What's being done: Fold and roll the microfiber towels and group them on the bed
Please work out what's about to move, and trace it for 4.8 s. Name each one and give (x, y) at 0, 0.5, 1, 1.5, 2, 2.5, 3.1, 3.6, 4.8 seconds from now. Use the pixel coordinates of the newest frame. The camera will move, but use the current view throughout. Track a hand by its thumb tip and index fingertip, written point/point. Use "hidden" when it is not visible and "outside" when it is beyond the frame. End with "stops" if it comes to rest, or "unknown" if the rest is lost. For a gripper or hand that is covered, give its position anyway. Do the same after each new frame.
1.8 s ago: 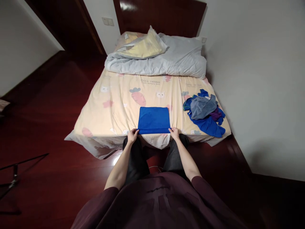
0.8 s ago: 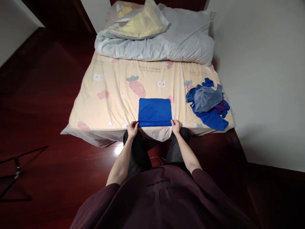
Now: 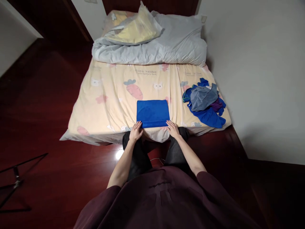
left hand: (143, 129)/(143, 122) (140, 129)/(143, 122) (139, 129)/(143, 125) (138, 126)/(138, 124) (138, 127)/(138, 124) (136, 126)/(136, 126) (137, 126)/(137, 126) (137, 125)/(136, 125) (138, 127)/(141, 123)

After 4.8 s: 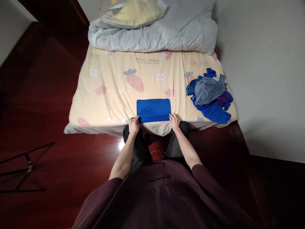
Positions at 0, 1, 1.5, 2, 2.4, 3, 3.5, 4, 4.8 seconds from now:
left hand: (138, 120)/(141, 117) (136, 122)/(139, 116) (137, 119)/(137, 116) (137, 117)/(136, 117) (137, 118)/(136, 117) (138, 120)/(140, 114) (140, 122)/(140, 113) (138, 116)/(139, 112) (138, 113)/(138, 114)
right hand: (170, 117)/(168, 115) (171, 118)/(170, 114) (172, 117)/(170, 115) (171, 115)/(173, 113) (171, 115)/(173, 115) (172, 116)/(172, 113) (170, 118)/(169, 112) (171, 115)/(169, 111) (171, 110)/(174, 114)

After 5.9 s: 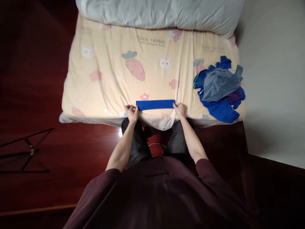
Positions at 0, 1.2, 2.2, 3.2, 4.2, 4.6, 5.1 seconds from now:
bright blue microfiber towel: (155, 105) (157, 102) (84, 83) (86, 83) stops
gray-blue microfiber towel: (221, 84) (221, 84) (221, 84) (221, 84) (221, 84) (222, 85) (177, 130)
left hand: (138, 106)/(136, 107) (146, 97)/(144, 100) (57, 75)/(55, 71) (61, 87)/(23, 64) (138, 139)/(135, 130) (138, 136)/(135, 128) (152, 144)/(151, 134)
right hand: (174, 103)/(175, 106) (166, 106)/(163, 99) (72, 92)/(76, 85) (78, 96)/(78, 72) (203, 115)/(205, 112) (207, 98)/(209, 95) (161, 140)/(160, 130)

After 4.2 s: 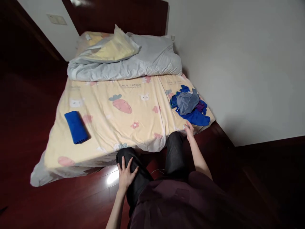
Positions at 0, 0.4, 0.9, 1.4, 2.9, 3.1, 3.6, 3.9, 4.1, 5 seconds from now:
gray-blue microfiber towel: (187, 102) (189, 101) (170, 140) (153, 167) (120, 189) (126, 171) (138, 147) (138, 155) (139, 158) (131, 109)
left hand: (137, 166)/(132, 158) (137, 163)/(131, 157) (154, 159)/(151, 151) (158, 174)/(160, 171) outside (4, 227)/(19, 215) (38, 190)/(46, 180) (37, 194)/(33, 191) (30, 196)/(24, 195) (35, 112)/(32, 109)
right hand: (185, 124)/(185, 122) (182, 112)/(183, 110) (160, 150)/(157, 143) (162, 170)/(159, 172) (178, 155)/(176, 154) (187, 132)/(182, 131) (202, 114)/(199, 112) (200, 121)/(201, 118) (201, 120)/(202, 118) (188, 94)/(187, 92)

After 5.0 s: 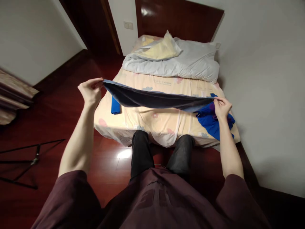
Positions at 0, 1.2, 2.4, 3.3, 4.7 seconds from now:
gray-blue microfiber towel: (157, 99) (156, 115) (155, 117) (159, 117) (159, 117)
left hand: (103, 81)/(101, 80) (120, 128)/(121, 127) (149, 118)/(148, 113) (138, 106)/(139, 106) (135, 111)/(132, 105)
right hand: (214, 99)/(214, 98) (191, 132)/(190, 132) (157, 119)/(158, 114) (182, 121)/(183, 116) (182, 122)/(183, 116)

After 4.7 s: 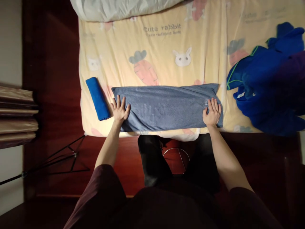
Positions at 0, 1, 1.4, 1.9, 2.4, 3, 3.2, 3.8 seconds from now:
gray-blue microfiber towel: (167, 107) (162, 110) (158, 109) stops
left hand: (130, 106)/(124, 98) (145, 117)/(141, 109) stops
right hand: (206, 110)/(208, 100) (205, 110)/(207, 100) (223, 96)/(219, 95) (213, 85)/(217, 87) (221, 77)/(219, 77) (207, 84)/(211, 76) (202, 91)/(205, 81) (210, 116)/(210, 107)

